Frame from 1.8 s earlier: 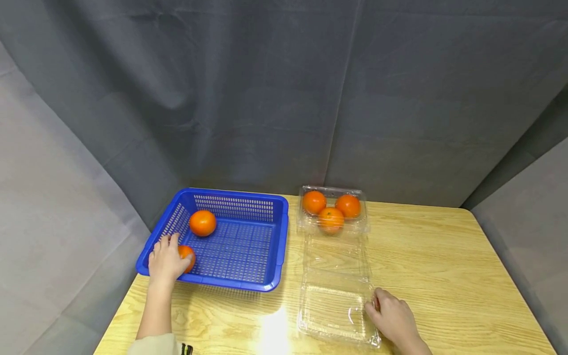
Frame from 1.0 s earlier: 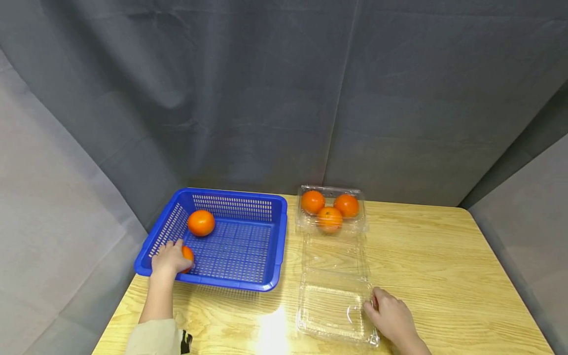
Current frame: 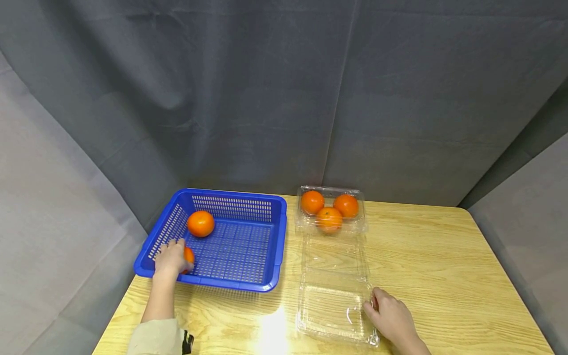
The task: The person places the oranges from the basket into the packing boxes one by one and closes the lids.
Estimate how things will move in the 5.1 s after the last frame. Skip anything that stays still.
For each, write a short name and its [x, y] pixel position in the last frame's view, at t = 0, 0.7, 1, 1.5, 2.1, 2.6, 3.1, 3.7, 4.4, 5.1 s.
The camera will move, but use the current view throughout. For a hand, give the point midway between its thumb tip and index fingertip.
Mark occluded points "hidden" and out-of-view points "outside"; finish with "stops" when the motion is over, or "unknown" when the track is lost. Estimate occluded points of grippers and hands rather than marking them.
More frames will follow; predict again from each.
orange: [183, 258] [188, 245] [193, 240] [209, 232] [235, 229] [255, 233] [273, 240] [296, 251] [318, 273] [323, 288]
left hand: [199, 251] [206, 241] [211, 237] [226, 230] [250, 227] [269, 231] [286, 239] [308, 253] [331, 276] [337, 290]

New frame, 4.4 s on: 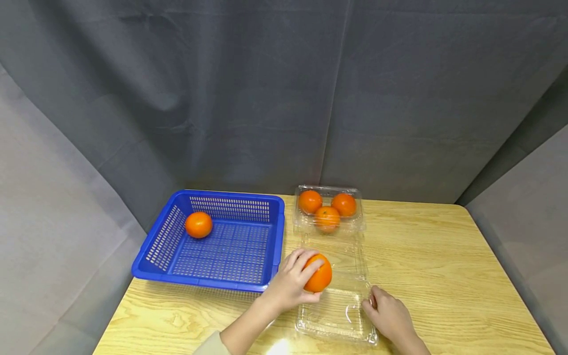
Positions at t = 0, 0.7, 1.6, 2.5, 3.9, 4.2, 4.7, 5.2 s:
orange: [316, 272] [321, 287] [320, 296] [320, 299] [326, 299] stops
left hand: [330, 276] [336, 289] [335, 299] [336, 299] [339, 287] [327, 264] [289, 232] [257, 218]

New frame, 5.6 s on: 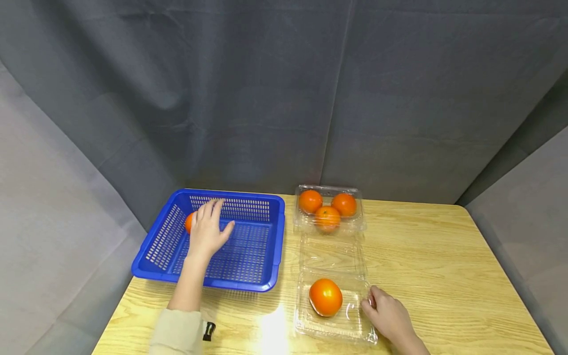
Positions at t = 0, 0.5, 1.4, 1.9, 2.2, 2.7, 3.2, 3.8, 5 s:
orange: [194, 223] [194, 223] [201, 221] [201, 221] [201, 222] [201, 223] [200, 224] [205, 224] [226, 214]
left hand: [238, 210] [226, 211] [221, 216] [219, 218] [218, 219] [218, 219] [217, 220] [222, 220] [242, 213]

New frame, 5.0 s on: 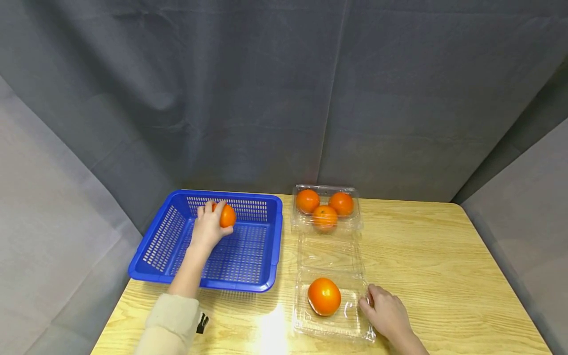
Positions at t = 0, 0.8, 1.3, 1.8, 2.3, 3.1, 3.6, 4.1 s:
orange: [224, 215] [249, 218] [271, 222] [293, 234] [314, 248] [340, 276] [350, 295] [352, 303]
left hand: [240, 214] [264, 216] [285, 222] [306, 235] [327, 251] [352, 278] [360, 298] [364, 306]

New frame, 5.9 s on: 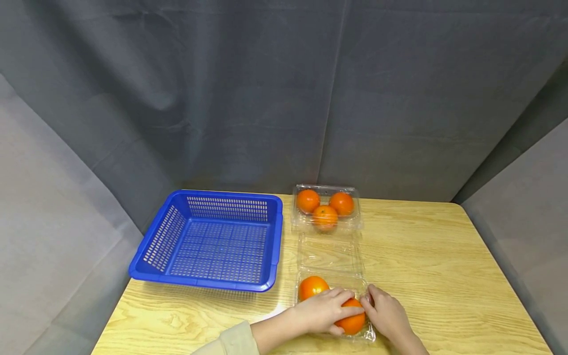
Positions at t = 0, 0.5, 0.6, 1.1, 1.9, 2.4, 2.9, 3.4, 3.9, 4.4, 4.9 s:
left hand: [361, 317] [361, 318] [361, 318] [358, 310] [311, 284] [304, 289] [305, 290] [304, 290] [305, 290] [306, 293] [306, 295]
right hand: [370, 296] [370, 295] [370, 295] [370, 296] [370, 296] [370, 296] [369, 286] [370, 257] [365, 252] stops

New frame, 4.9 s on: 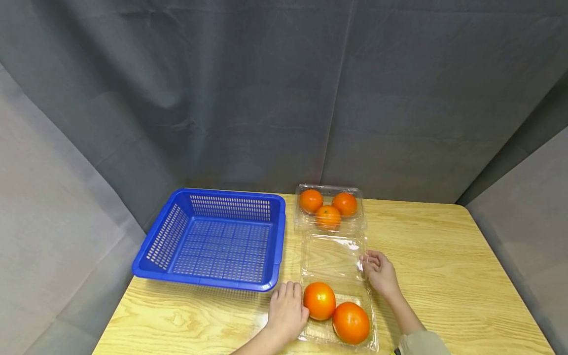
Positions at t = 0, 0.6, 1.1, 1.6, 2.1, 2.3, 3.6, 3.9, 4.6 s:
clear plastic clamshell box: [336, 291] [337, 291] [338, 288] [339, 293] [339, 298] stops
left hand: [308, 295] [308, 297] [308, 294] [307, 288] [308, 287] [307, 286] [309, 309] [310, 322] [310, 320]
right hand: [370, 254] [372, 256] [374, 249] [378, 260] [381, 288] [376, 302] [381, 319] [378, 328] [377, 329]

